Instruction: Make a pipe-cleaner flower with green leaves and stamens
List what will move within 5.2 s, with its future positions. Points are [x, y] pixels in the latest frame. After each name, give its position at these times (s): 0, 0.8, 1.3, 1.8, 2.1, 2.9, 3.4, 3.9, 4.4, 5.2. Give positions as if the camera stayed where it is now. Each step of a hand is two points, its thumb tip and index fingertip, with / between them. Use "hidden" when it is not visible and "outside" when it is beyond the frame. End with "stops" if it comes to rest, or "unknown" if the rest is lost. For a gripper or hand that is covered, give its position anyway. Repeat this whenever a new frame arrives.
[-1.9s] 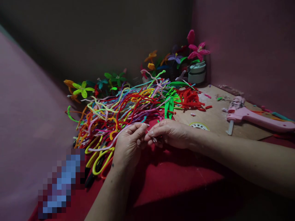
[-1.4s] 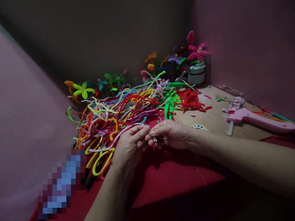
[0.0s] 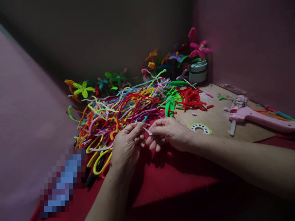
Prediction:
small bundle of pale pink stamens: [146, 130] [148, 130] [153, 123] [154, 123] [154, 123] [148, 130] [146, 129] [151, 130] [152, 131] [164, 104]
left hand: [146, 125]/[143, 125] [149, 126]/[148, 130] [153, 127]/[153, 129] [156, 129]/[157, 133] [156, 130]/[157, 133] [147, 126]/[147, 127] [146, 126]/[145, 126] [150, 128]/[150, 128] [150, 127]/[150, 125] [128, 126]/[127, 124]
right hand: [149, 132]/[149, 136] [149, 134]/[153, 138] [153, 124]/[153, 125] [153, 126]/[154, 126] [153, 126]/[155, 127] [150, 135]/[160, 136] [152, 132]/[156, 134] [153, 134]/[159, 136] [152, 133]/[156, 134] [163, 102]/[164, 103]

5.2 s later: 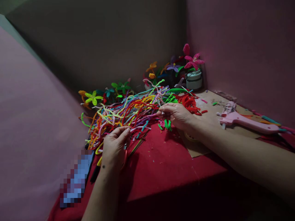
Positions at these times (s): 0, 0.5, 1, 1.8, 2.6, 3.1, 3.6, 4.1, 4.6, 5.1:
small bundle of pale pink stamens: [161, 110] [166, 104] [160, 111] [148, 130] [153, 122] [154, 124] [158, 129] [158, 132] [159, 133] [159, 131]
short green pipe-cleaner piece: [160, 127] [160, 127] [156, 126] [150, 125] [156, 124] stops
left hand: [132, 130]/[131, 128] [154, 130]/[156, 130] unknown
right hand: [161, 109]/[161, 110] [166, 102]/[165, 102] [161, 112]/[161, 113] [155, 132]/[153, 136] [155, 125]/[157, 130] [156, 127]/[158, 130] [159, 126]/[158, 130] [155, 129]/[159, 131] [159, 131]/[159, 133] [159, 130]/[159, 131]

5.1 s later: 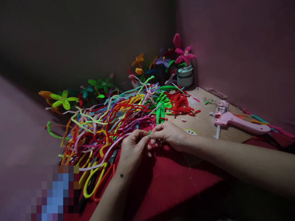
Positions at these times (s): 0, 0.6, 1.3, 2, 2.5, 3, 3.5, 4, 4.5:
left hand: [151, 136]/[151, 137] [151, 135]/[150, 137] [151, 136]/[149, 132] [151, 136]/[150, 134] [149, 140]/[147, 136] [149, 134]/[149, 131] [150, 136]/[151, 132] [147, 133]/[147, 137] [145, 133]/[144, 135]

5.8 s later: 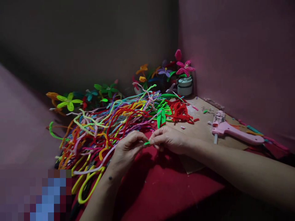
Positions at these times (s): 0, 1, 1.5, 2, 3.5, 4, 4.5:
small bundle of pale pink stamens: hidden [151, 144] hidden hidden [152, 135] [152, 139] [151, 143]
left hand: [148, 143]/[148, 142] [148, 148]/[147, 152] [148, 140]/[145, 142] [149, 144]/[147, 150] [151, 146]/[153, 141] [153, 147]/[149, 153] [153, 144]/[151, 148]

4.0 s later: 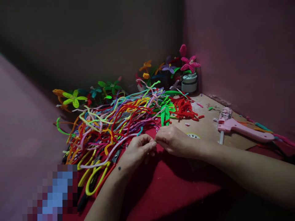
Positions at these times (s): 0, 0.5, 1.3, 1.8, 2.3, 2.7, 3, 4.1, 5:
small bundle of pale pink stamens: [156, 134] [156, 139] [156, 130] [159, 128] [159, 131] [158, 132] [158, 132] [163, 125] [156, 139]
thin green stem stick: hidden hidden hidden hidden hidden hidden hidden [139, 151] [142, 135]
teal pipe cleaner: [140, 131] [140, 131] [140, 131] [140, 131] [140, 131] [140, 131] [140, 130] [152, 156] [152, 151]
left hand: [158, 143]/[154, 148] [158, 140]/[156, 144] [156, 135]/[155, 139] [149, 135]/[147, 141] [133, 146]/[134, 150] [135, 146]/[134, 150] [135, 143]/[134, 148] [148, 146]/[150, 141] [143, 134]/[143, 134]
right hand: [159, 142]/[159, 147] [157, 138]/[157, 140] [154, 137]/[153, 138] [155, 132]/[157, 135] [155, 136]/[159, 140] [154, 138]/[158, 142] [154, 138]/[157, 142] [156, 128]/[160, 129] [155, 144]/[156, 147]

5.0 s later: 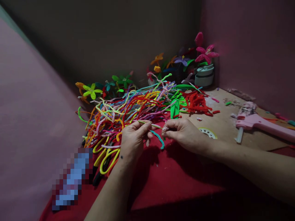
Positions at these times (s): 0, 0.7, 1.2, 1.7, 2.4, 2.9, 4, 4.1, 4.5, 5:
small bundle of pale pink stamens: [165, 130] [167, 126] [166, 127] [166, 128] [170, 118] [170, 119] [168, 119] [168, 118] [167, 121] [167, 121]
short green pipe-cleaner piece: hidden [164, 137] [164, 138] [163, 140] [164, 126] hidden [163, 126] stops
left hand: [152, 123]/[152, 124] [152, 124]/[152, 121] [151, 124]/[153, 122] [150, 122]/[153, 121] [162, 130]/[163, 129] [168, 133]/[168, 129] [163, 131]/[167, 129] [163, 131]/[167, 129] [164, 132]/[168, 129] [164, 131]/[166, 131]
right hand: [164, 134]/[164, 137] [162, 133]/[167, 134] [162, 134]/[168, 135] [161, 134]/[166, 136] [165, 121]/[166, 125] [164, 122]/[167, 128] [165, 121]/[166, 125] [165, 122]/[166, 125] [165, 124]/[165, 125] [164, 125]/[163, 125]

